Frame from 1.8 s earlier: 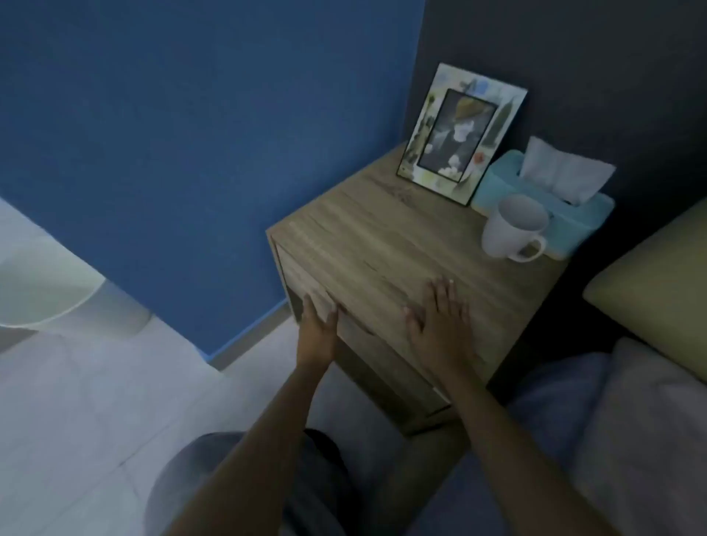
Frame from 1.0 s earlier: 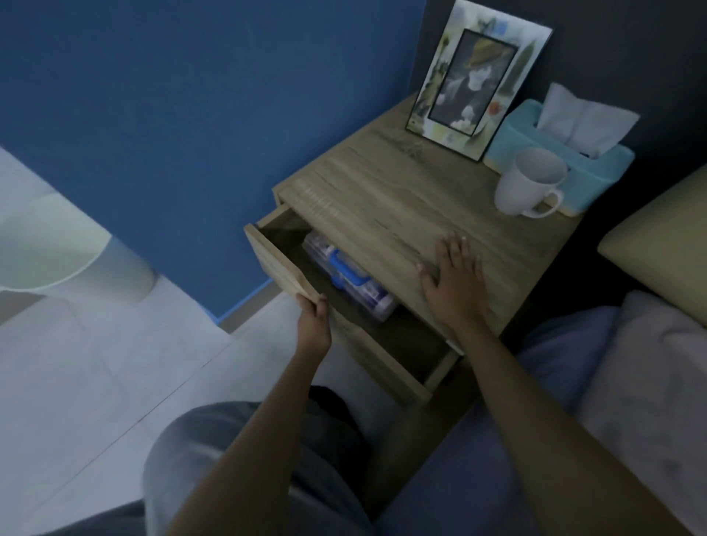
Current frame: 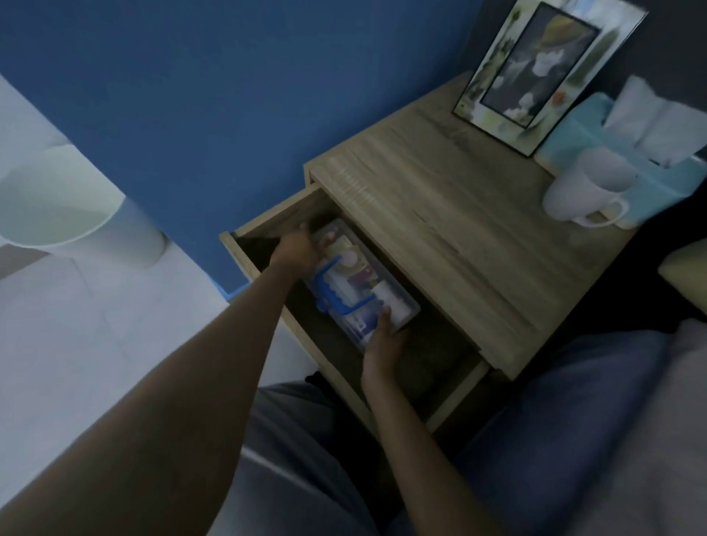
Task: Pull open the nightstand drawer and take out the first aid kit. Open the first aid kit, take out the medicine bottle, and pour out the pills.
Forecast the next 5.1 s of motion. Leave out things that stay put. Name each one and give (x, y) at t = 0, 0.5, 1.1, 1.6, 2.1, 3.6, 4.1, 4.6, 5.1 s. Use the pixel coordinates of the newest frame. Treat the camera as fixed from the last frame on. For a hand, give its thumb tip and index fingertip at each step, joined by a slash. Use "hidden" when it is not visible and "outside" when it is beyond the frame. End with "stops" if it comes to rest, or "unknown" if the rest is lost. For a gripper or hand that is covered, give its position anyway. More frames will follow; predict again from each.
clear first aid kit with blue handle: (359, 285) (338, 279) (429, 157) (449, 146) (449, 148) (443, 150) (449, 149) (450, 146) (443, 155)
round pink pill bottle cap: (349, 259) (349, 259) (349, 259) (349, 259) (349, 259) (349, 259) (425, 105) (427, 100) (502, 213)
small clear pill bottle: hidden hidden hidden hidden hidden hidden hidden (413, 123) (480, 223)
left hand: (333, 235)/(317, 236) (314, 211)/(295, 239) (371, 112)/(346, 137) (396, 115)/(382, 150) (450, 152)/(456, 196) (376, 154)/(363, 134) (417, 118)/(415, 103) (425, 124)/(415, 111) (483, 213)/(483, 208)
right hand: (383, 309)/(401, 310) (368, 309)/(378, 309) (494, 134)/(473, 162) (507, 123)/(489, 152) (504, 123)/(486, 153) (539, 68)/(507, 95) (531, 138)/(494, 152) (545, 140)/(502, 154) (495, 216)/(477, 203)

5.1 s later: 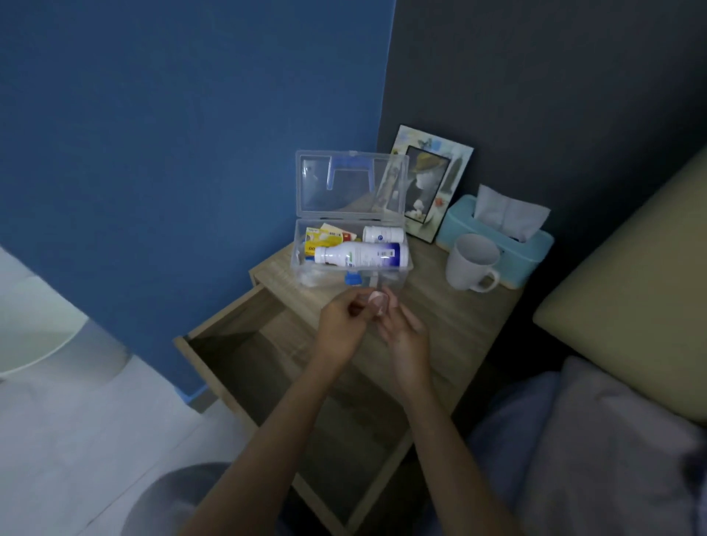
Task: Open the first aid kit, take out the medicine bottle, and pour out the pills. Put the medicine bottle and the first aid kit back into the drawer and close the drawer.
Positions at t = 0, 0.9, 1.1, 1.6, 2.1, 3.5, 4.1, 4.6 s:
round pink pill bottle cap: (378, 300) (392, 320) (399, 321) (403, 318) (406, 316) (399, 351) stops
small clear pill bottle: (378, 306) (397, 323) (402, 327) (405, 326) (410, 322) (421, 356) stops
left hand: (377, 299)/(379, 294) (397, 310)/(386, 329) (395, 312)/(394, 310) (406, 318)/(407, 311) (412, 315)/(406, 316) (401, 362)/(399, 340) (385, 345)/(381, 315) (383, 345)/(379, 316)
right hand: (386, 300)/(372, 291) (404, 323)/(390, 313) (408, 323)/(394, 313) (415, 321)/(402, 311) (415, 325)/(414, 310) (418, 364)/(423, 343) (480, 310)/(491, 302) (496, 271)/(479, 281)

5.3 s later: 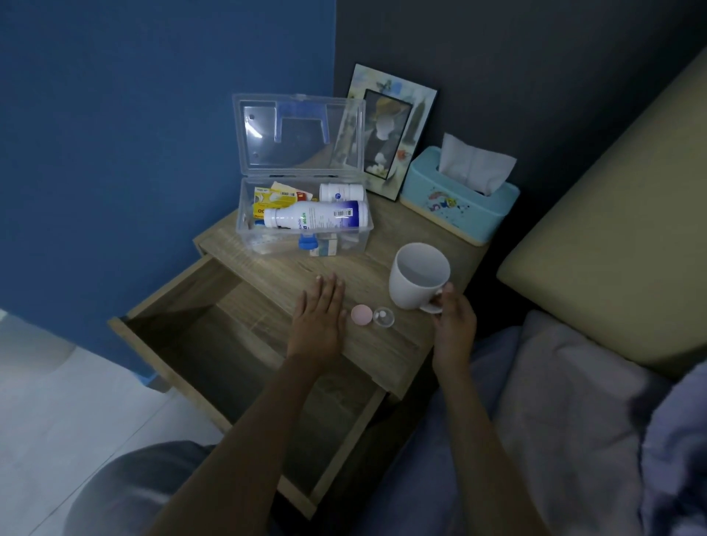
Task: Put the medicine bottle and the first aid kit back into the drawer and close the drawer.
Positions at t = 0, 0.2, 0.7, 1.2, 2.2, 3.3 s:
left hand: (344, 308)/(338, 277) (344, 308)/(339, 278) (267, 221)/(246, 203) (231, 191)/(247, 200) (282, 242)/(285, 250) (311, 237)/(314, 256)
right hand: (447, 287)/(434, 299) (446, 289)/(434, 300) (406, 155)/(395, 158) (385, 108)/(374, 126) (347, 203)/(353, 207) (349, 206)/(351, 215)

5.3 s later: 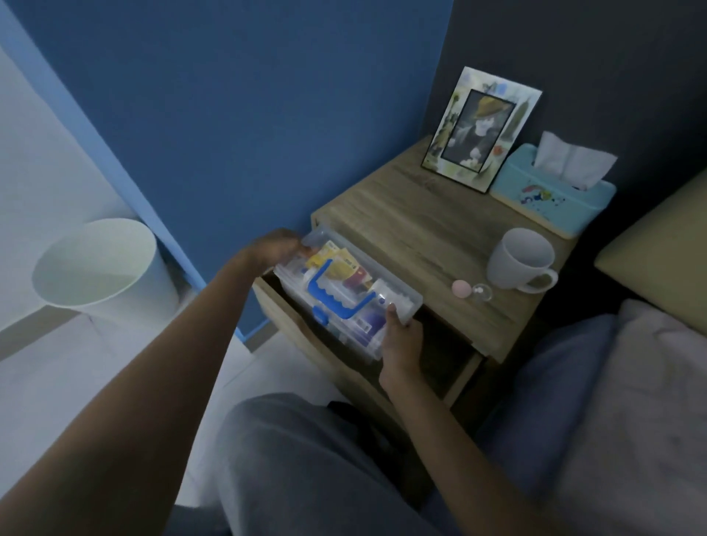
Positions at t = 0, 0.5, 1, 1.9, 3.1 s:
wooden nightstand drawer: (370, 348) (370, 348) (370, 348) (376, 334) (378, 302)
clear first aid kit with blue handle: (348, 292) (354, 306) (357, 309) (361, 303) hidden
left hand: (315, 250)/(307, 256) (328, 274)/(326, 274) (333, 270)/(328, 273) (299, 277)/(277, 275) (343, 242)/(337, 239)

